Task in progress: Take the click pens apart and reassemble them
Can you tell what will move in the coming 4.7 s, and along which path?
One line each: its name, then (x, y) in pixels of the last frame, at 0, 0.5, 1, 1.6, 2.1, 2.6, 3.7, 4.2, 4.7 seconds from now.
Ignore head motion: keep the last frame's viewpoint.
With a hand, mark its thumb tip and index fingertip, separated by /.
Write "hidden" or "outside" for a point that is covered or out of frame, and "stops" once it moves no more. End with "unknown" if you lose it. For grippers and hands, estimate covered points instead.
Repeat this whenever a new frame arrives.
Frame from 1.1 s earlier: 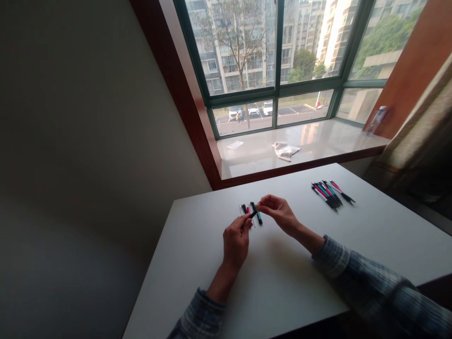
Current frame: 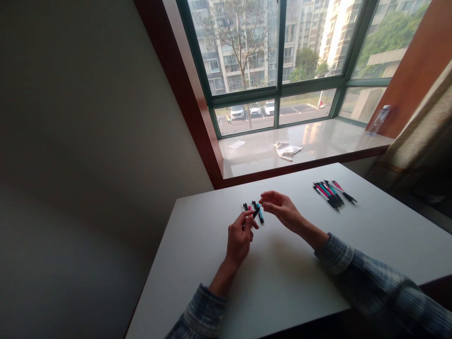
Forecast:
teal click pen barrel with black grip: (253, 216) (242, 211) (244, 209) (251, 214) (252, 218) (252, 219) (256, 222) (251, 220) (252, 220)
black pen clicker cap: hidden hidden hidden (254, 205) (254, 203) (254, 205) (271, 182) (271, 203) (265, 204)
thin white ink refill: hidden hidden hidden hidden hidden hidden (260, 206) (249, 205) (250, 206)
left hand: (253, 216)/(257, 213) (245, 215)/(242, 215) (247, 214)/(244, 212) (252, 214)/(253, 212) (254, 214)/(255, 213) (254, 214)/(256, 213) (258, 217)/(260, 218) (252, 214)/(253, 213) (252, 215)/(254, 214)
right hand: (264, 204)/(261, 197) (264, 204)/(259, 200) (258, 203)/(260, 204) (254, 205)/(255, 207) (254, 207)/(250, 193) (255, 206)/(251, 194) (272, 183)/(270, 175) (270, 210)/(264, 200) (269, 210)/(261, 187)

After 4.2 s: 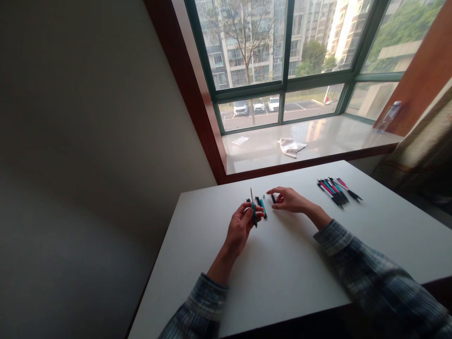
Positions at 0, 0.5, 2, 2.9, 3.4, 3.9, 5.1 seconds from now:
teal click pen barrel with black grip: (254, 214) (255, 215) (235, 211) (232, 210) (231, 210) (231, 211) (237, 212)
thin white ink refill: (252, 200) (253, 201) (255, 219) (275, 221) (272, 217) (265, 210) (267, 212)
left hand: (255, 208)/(256, 207) (255, 209)/(257, 208) (247, 206)/(246, 205) (244, 205)/(243, 206) (244, 205)/(243, 206) (243, 205)/(242, 207) (250, 208)/(250, 208)
right hand: (273, 205)/(266, 195) (271, 205)/(264, 182) (250, 218)/(248, 216) (287, 234)/(281, 234) (280, 232)/(276, 235) (269, 223)/(267, 226) (281, 201)/(269, 197)

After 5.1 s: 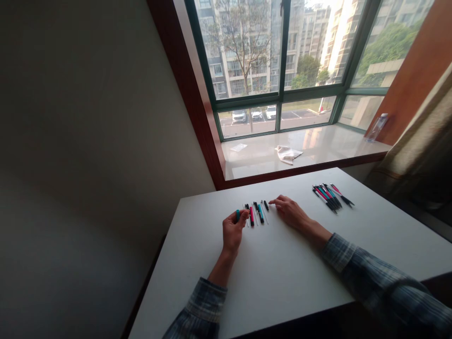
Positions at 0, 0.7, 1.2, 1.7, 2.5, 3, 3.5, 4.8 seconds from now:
teal click pen barrel with black grip: (237, 216) (244, 217) (244, 217) (246, 218) (246, 219) (247, 219) (247, 220) (252, 227)
left hand: (249, 212)/(249, 212) (258, 218)/(255, 211) (257, 220)/(253, 211) (259, 222)/(255, 211) (259, 223)/(257, 212) (260, 222)/(258, 211) (259, 222)/(257, 211) (265, 233)/(262, 209)
right hand: (279, 206)/(268, 202) (260, 218)/(258, 214) (275, 206)/(267, 204) (265, 218)/(261, 212) (268, 211)/(263, 207) (267, 209)/(264, 205) (267, 209)/(263, 203) (264, 241)/(252, 222)

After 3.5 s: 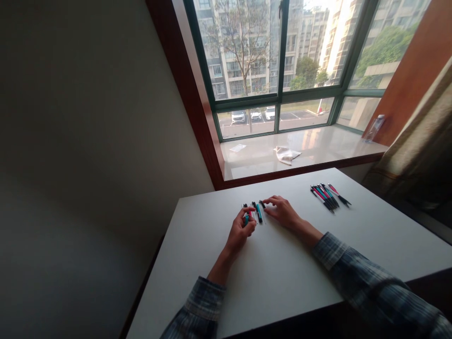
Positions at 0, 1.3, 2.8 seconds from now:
teal click pen barrel with black grip: (246, 219) (251, 227) (255, 206)
left hand: (258, 222)/(256, 211) (264, 233)/(261, 209) (254, 193)/(251, 190)
right hand: (266, 209)/(262, 203) (263, 241)/(251, 222) (253, 214)/(259, 211)

